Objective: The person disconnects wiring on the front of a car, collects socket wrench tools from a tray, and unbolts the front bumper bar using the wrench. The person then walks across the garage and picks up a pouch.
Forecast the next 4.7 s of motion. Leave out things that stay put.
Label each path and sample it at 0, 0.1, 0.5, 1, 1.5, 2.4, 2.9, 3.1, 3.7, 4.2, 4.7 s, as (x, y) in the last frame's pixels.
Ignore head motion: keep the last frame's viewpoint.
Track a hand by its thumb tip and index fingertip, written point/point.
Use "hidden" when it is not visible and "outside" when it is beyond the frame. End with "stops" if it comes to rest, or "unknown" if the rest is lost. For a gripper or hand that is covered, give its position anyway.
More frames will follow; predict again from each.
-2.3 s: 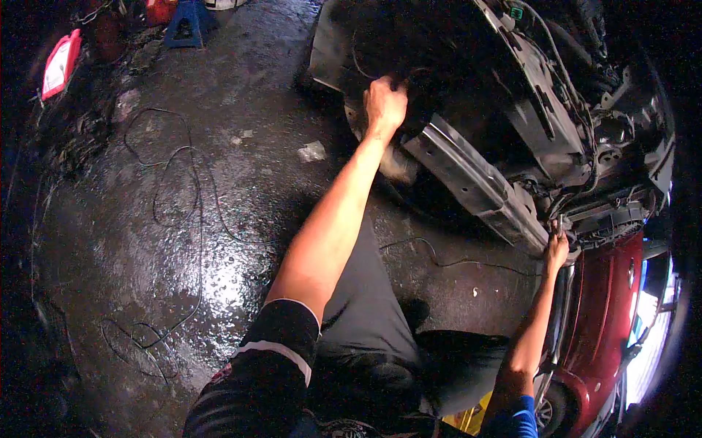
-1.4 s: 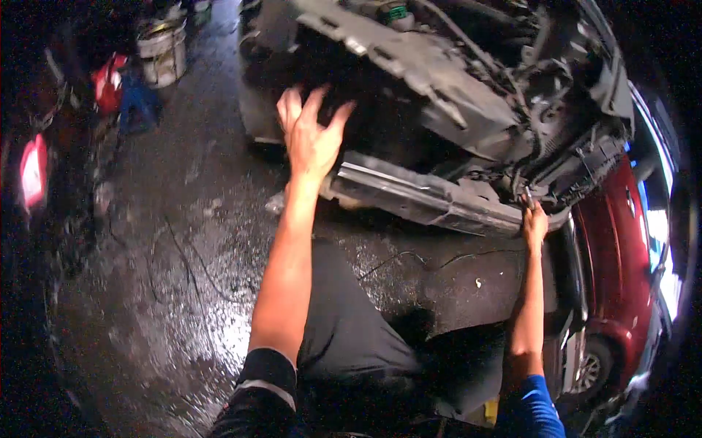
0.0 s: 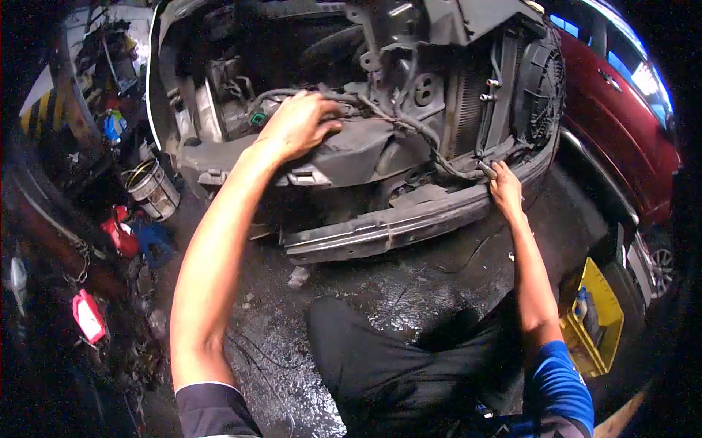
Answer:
metal socket wrench: (493, 175) (496, 177) (447, 163) (391, 122) (375, 149) (395, 157) (387, 150) (356, 132) (339, 137) (340, 143) (341, 143)
thin red and black wire: (364, 116) (364, 116) (357, 114) (355, 117) (349, 139) (355, 145) (347, 139) (331, 131) (330, 139) (337, 146) (342, 143)
thin black wire: hidden hidden (320, 108) (321, 113) (320, 128) (311, 134) (303, 122) (296, 125) (299, 123) (301, 134) (300, 138)
left hand: (338, 125)/(334, 109) (337, 122)/(333, 113) (322, 110)/(325, 114) (337, 121)/(334, 112) (336, 138)/(334, 140) (323, 141)/(308, 115) (312, 130)/(299, 128) (310, 130)/(291, 120) (300, 139)/(304, 115) (313, 140)/(314, 120) (301, 153)/(300, 142)
right hand: (492, 177)/(493, 165) (496, 178)/(497, 163) (447, 173)/(427, 146) (362, 114)/(360, 122) (357, 140)/(356, 142) (365, 146)/(365, 146) (357, 141)/(355, 142) (334, 131)/(334, 135) (320, 137)/(320, 136) (323, 144)/(321, 141) (326, 143)/(330, 146)

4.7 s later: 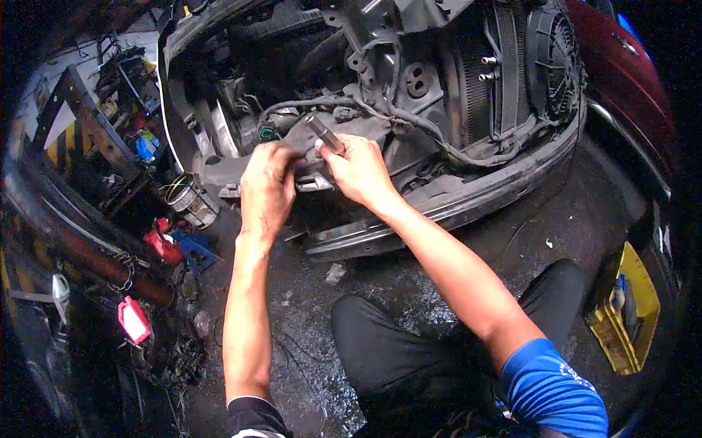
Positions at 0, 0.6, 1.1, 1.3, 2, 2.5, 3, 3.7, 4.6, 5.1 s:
metal socket wrench: (337, 148) (346, 167) (343, 166) (342, 166) (344, 167) (349, 162) (351, 158) (346, 170) (360, 159) (361, 160)
thin red and black wire: (340, 147) (379, 144) (371, 140) (370, 139) (376, 144) stops
black and yellow wiring connector: (346, 114) (346, 113) (354, 127) (354, 125) (343, 124) stops
left hand: (297, 163)/(294, 154) (346, 120)/(340, 104) (353, 109)/(353, 119) (353, 106)/(353, 118) (301, 165)/(303, 153) (307, 165)/(300, 156) (310, 152)/(309, 136) (310, 156)/(312, 146) (304, 165)/(295, 151) (310, 163)/(302, 144)
right hand: (321, 151)/(328, 152) (323, 168)/(338, 172) (323, 169)/(338, 174) (322, 168)/(339, 173) (322, 167)/(327, 164) (325, 160)/(328, 162) (325, 157)/(323, 158) (324, 169)/(325, 166) (330, 154)/(324, 157) (330, 156)/(325, 157)

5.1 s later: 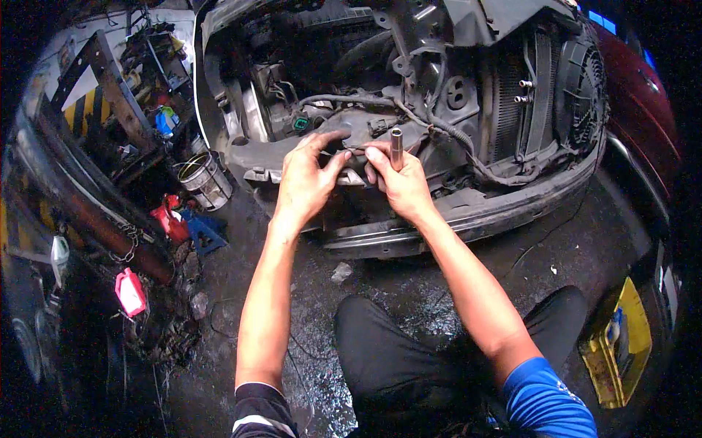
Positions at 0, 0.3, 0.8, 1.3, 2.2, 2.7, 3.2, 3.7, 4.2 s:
metal socket wrench: (397, 161) (395, 164) (386, 167) (392, 161) (414, 171) (412, 176) (416, 175) (419, 173) (481, 168)
thin red and black wire: (418, 147) (416, 146) (418, 155) (420, 151) (424, 155) (420, 158) (418, 165) (411, 165) (446, 143)
thin black wire: (331, 151) (347, 146) (336, 139) (339, 131) (342, 149) (331, 149) (332, 148) (329, 148) (317, 145)
left hand: (347, 157)/(341, 137) (341, 153)/(341, 128) (345, 147)/(341, 139) (332, 109)/(330, 109) (354, 160)/(351, 147) (354, 162)/(350, 157) (348, 165)/(351, 156) (345, 168)/(351, 157) (336, 156)/(337, 152)
right hand: (368, 153)/(361, 153) (368, 154)/(361, 158) (366, 157)/(362, 162) (367, 155)/(364, 162) (386, 160)/(382, 178) (381, 169)/(398, 193) (385, 168)/(401, 194) (389, 164)/(402, 186) (462, 150)/(468, 173)

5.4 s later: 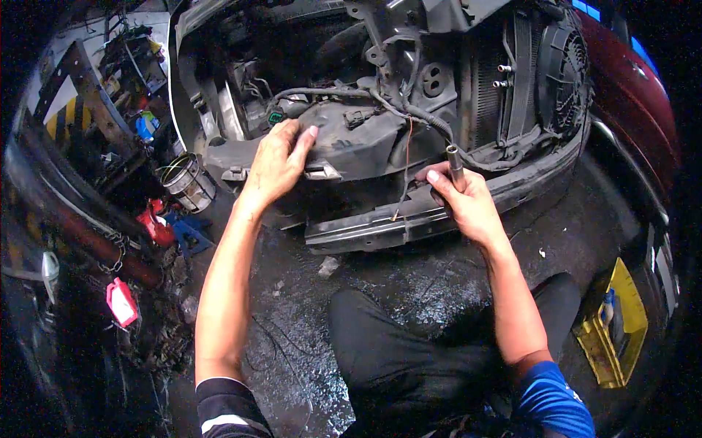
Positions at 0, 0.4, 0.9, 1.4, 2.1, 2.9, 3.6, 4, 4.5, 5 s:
thin black wire: (309, 116) (297, 117) (256, 104) (251, 115) (249, 119) (249, 120) (241, 123) (241, 121) (250, 124) (260, 121)
left hand: (316, 134)/(299, 128) (294, 129)/(296, 100) (242, 111)/(253, 97) (245, 121)/(254, 96) (241, 130)/(249, 94) (243, 128)/(253, 97) (237, 127)/(238, 104) (240, 124)/(239, 104) (246, 123)/(242, 115) (257, 124)/(251, 117)
right hand: (429, 175)/(423, 180) (433, 179)/(426, 182) (438, 178)/(431, 185) (431, 179)/(426, 187) (431, 180)/(426, 186) (434, 179)/(427, 186) (436, 182)/(429, 189) (438, 182)/(430, 188) (434, 187)/(428, 193) (432, 186)/(427, 194)

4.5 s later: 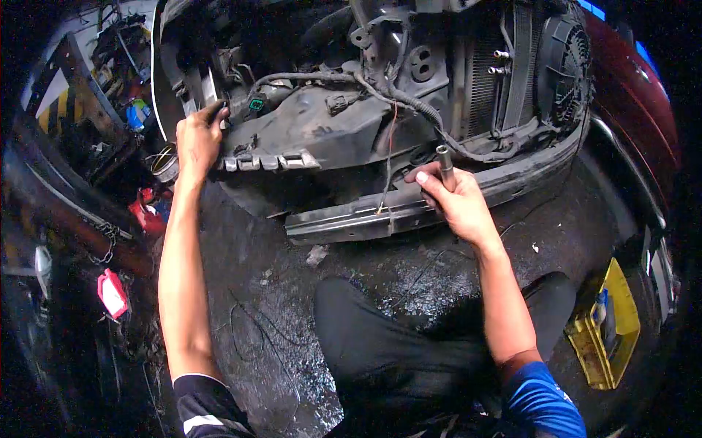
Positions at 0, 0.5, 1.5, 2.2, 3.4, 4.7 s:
metal socket wrench: (449, 180) (446, 181) (424, 191) (459, 161) (451, 176) (416, 139)
thin red and black wire: (389, 158) (389, 158) (404, 152) (424, 146) (411, 150) (391, 117)
left hand: (224, 111)/(220, 102) (236, 111)/(230, 104) (227, 105)/(224, 101) (231, 105)/(226, 107) (235, 106)/(225, 108) (391, 134)/(386, 121)
right hand: (419, 178)/(413, 184) (417, 177)/(412, 185) (405, 191)/(397, 175) (426, 153)/(426, 143) (427, 162)/(413, 154) (402, 128)/(400, 106)

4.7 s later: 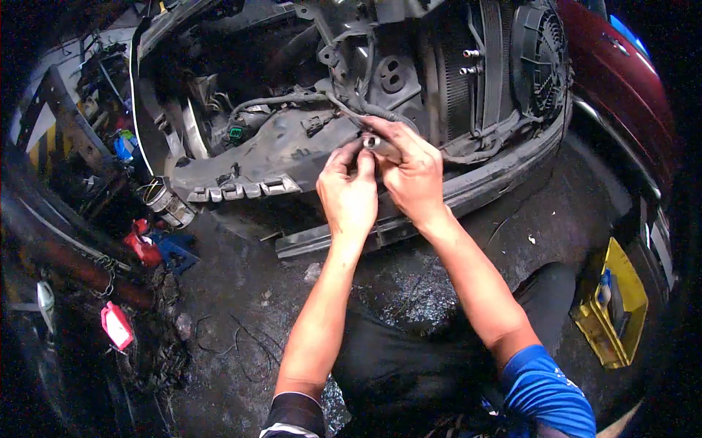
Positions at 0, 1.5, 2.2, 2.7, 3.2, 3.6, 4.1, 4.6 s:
metal socket wrench: (391, 153) (412, 150) (391, 125) (431, 133) (251, 132) (214, 122) (275, 107) (222, 138)
thin black wire: hidden hidden hidden hidden (217, 137) (201, 139) (207, 123) (197, 139)
left hand: (366, 151)/(360, 138) (360, 148)/(356, 129) (339, 122)/(340, 115) (233, 150)/(215, 129) (216, 139)/(212, 136) (199, 143)/(199, 129) (192, 131)/(198, 135) (197, 141)/(207, 133)
right hand: (376, 144)/(371, 122) (381, 140)/(379, 131) (366, 124)/(370, 113) (397, 131)/(401, 111) (235, 138)/(233, 133) (205, 128)/(201, 121) (238, 135)/(245, 121) (214, 155)/(226, 141)

